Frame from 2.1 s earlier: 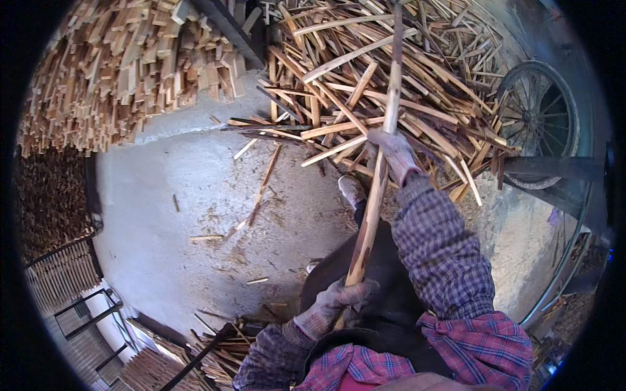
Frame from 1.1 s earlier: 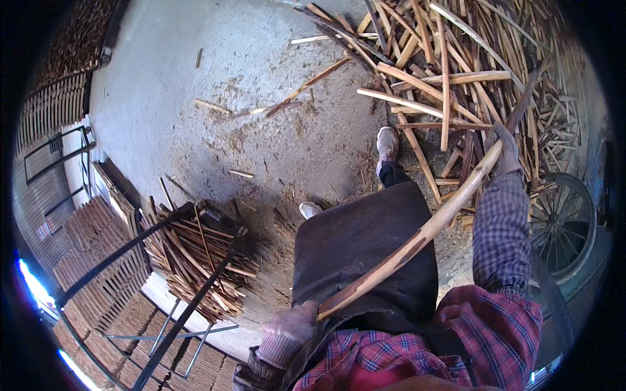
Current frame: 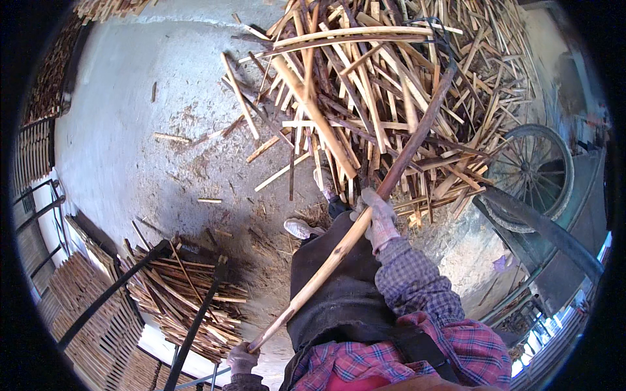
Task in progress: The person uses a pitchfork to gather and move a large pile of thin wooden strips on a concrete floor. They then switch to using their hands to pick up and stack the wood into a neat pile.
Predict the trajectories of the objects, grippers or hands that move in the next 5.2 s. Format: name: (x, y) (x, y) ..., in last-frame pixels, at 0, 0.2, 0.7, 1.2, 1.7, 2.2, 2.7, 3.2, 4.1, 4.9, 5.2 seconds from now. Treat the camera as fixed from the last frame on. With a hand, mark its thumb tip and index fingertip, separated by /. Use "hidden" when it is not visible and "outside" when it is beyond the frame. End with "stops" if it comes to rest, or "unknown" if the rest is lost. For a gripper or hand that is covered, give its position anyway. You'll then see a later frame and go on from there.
long wooden-handled pitchfork: (366, 217) (392, 208) (452, 89) (431, 137) (437, 200) (364, 232) (382, 213) (343, 294) (373, 225) (355, 286) (329, 327)
pile of thin wooden strips: (362, 98) (356, 98) (356, 98) (356, 98) (356, 98) (356, 98) (356, 98) (361, 125) (316, 137) stops
left hand: (258, 350)/(252, 350) (266, 338)/(259, 332) (407, 182)/(394, 178) (348, 289)/(331, 273) (352, 308)/(349, 310) (275, 344)/(275, 339) (304, 330)/(288, 323) (288, 357)/(278, 351) (296, 329)/(287, 323) (302, 359)/(293, 350) (273, 380)/(267, 372)
right hand: (365, 190)/(366, 197) (384, 188)/(390, 185) (435, 82)/(435, 86) (388, 160)/(386, 169) (404, 197)/(402, 197) (321, 239)/(327, 238) (395, 169)/(394, 170) (370, 245)/(370, 245) (370, 218)/(372, 215) (363, 247)/(363, 250) (327, 309)/(328, 312)

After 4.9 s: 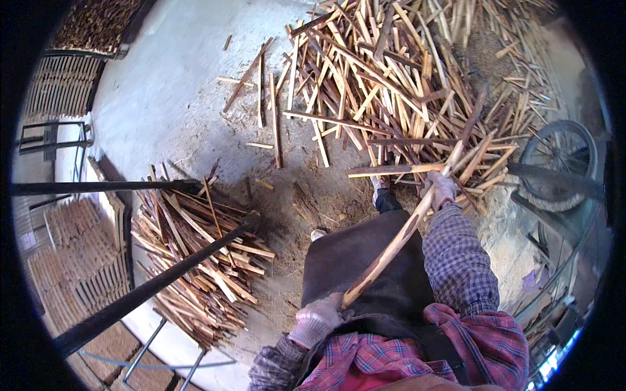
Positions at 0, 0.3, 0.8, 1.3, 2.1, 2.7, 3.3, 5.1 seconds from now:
long wooden-handled pitchfork: (430, 197) (399, 253) (420, 220) (433, 243) (402, 256) (460, 177) (557, 240) hidden
left hand: (353, 311)/(339, 300) (290, 357)/(283, 345) (301, 354)/(286, 344) (318, 368)/(312, 360) (289, 353)/(278, 348) (398, 269)/(390, 261) (529, 275)/(554, 250) unknown
right hand: (430, 171)/(430, 177) (393, 237)/(393, 244) (405, 215)/(408, 213) (433, 201)/(431, 202) (399, 240)/(396, 237) (418, 235)/(417, 224) (490, 330)/(494, 331) (520, 296)/(518, 304)

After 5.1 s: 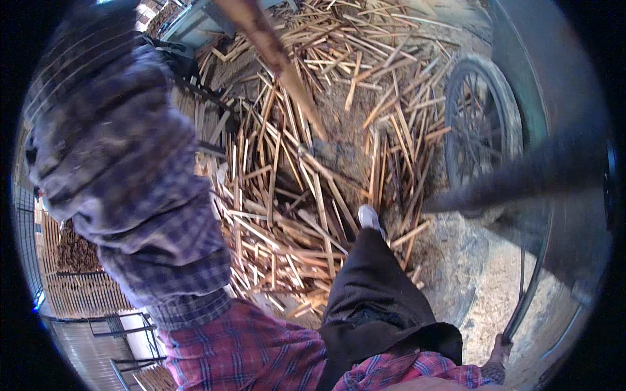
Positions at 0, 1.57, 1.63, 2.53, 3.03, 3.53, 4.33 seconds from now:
long wooden-handled pitchfork: (279, 64) (250, 211) (255, 205) (291, 50) (304, 84) (297, 78) (306, 26)
right hand: (498, 338)/(506, 341) (253, 193)/(255, 199) (255, 192)/(257, 200) (320, 64)/(320, 67) (303, 69)/(302, 72) (299, 64)/(298, 67) (300, 28)/(306, 30)

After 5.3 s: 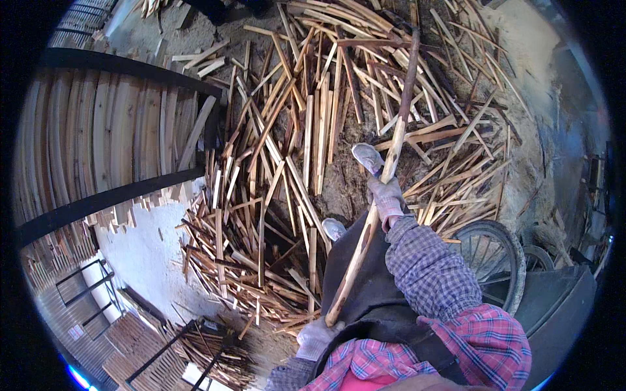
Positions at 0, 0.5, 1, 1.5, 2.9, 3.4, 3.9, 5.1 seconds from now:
long wooden-handled pitchfork: (390, 166) (389, 139) (357, 223) (356, 233) (349, 256) (358, 256) (381, 159) (343, 262)
pile of thin wooden strips: (377, 49) (374, 55) (356, 82) (331, 136) (327, 145) (333, 146) (345, 140) (345, 140)
left hand: (345, 322)/(329, 319) (337, 329)/(320, 333) (306, 368)/(295, 366) (316, 367)/(309, 368) (317, 375)/(304, 367) (308, 384)/(303, 381) (339, 316)/(328, 312) (300, 386)/(290, 381)
right hand: (367, 181)/(375, 182) (384, 105)/(385, 111) (351, 202)/(354, 206) (336, 214)/(342, 209) (348, 227)/(348, 233) (336, 266)/(341, 267) (367, 158)/(371, 156) (331, 261)/(336, 258)

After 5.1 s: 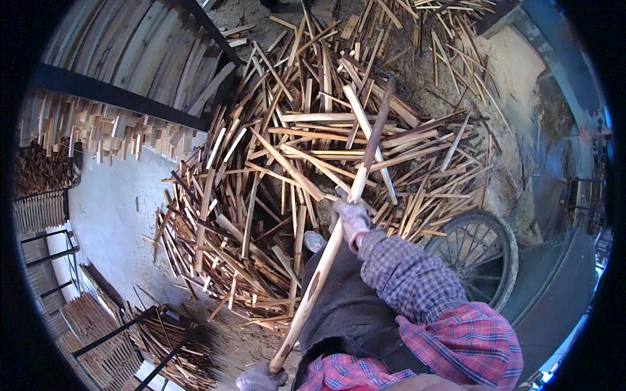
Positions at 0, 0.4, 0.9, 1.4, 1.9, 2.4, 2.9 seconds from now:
long wooden-handled pitchfork: (347, 207) (370, 180) (371, 194) (332, 280) (341, 235) (355, 252) (355, 248)
pile of thin wooden strips: (347, 127) (340, 138) (337, 135) (320, 177) (324, 182) stops
left hand: (286, 371)/(271, 366) (333, 330)/(312, 328) (342, 322)/(329, 324) (299, 383)/(290, 383) (293, 357)/(283, 355) (292, 368)/(279, 363) (280, 365)/(268, 363)
right hand: (334, 207)/(338, 207) (365, 153)/(368, 160) (369, 147)/(372, 153) (325, 247)/(331, 252) (338, 208)/(342, 209) (358, 225)/(362, 228) (354, 231)/(359, 231)

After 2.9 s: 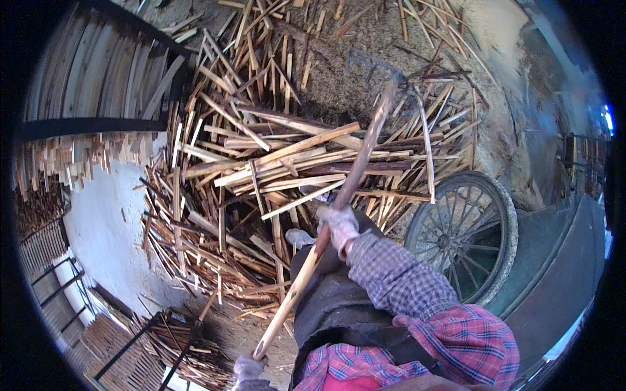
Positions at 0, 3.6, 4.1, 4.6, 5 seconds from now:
long wooden-handled pitchfork: (329, 227) (356, 155) (367, 167) (486, 92) (507, 80)
left hand: (268, 356)/(258, 354) (295, 317)/(278, 306) (292, 310)/(285, 300) (405, 131)/(395, 130) (473, 91)/(452, 77)
right hand: (321, 210)/(328, 208) (342, 204)/(324, 206) (337, 197)/(332, 209) (461, 88)/(457, 92) (483, 71)/(477, 76)

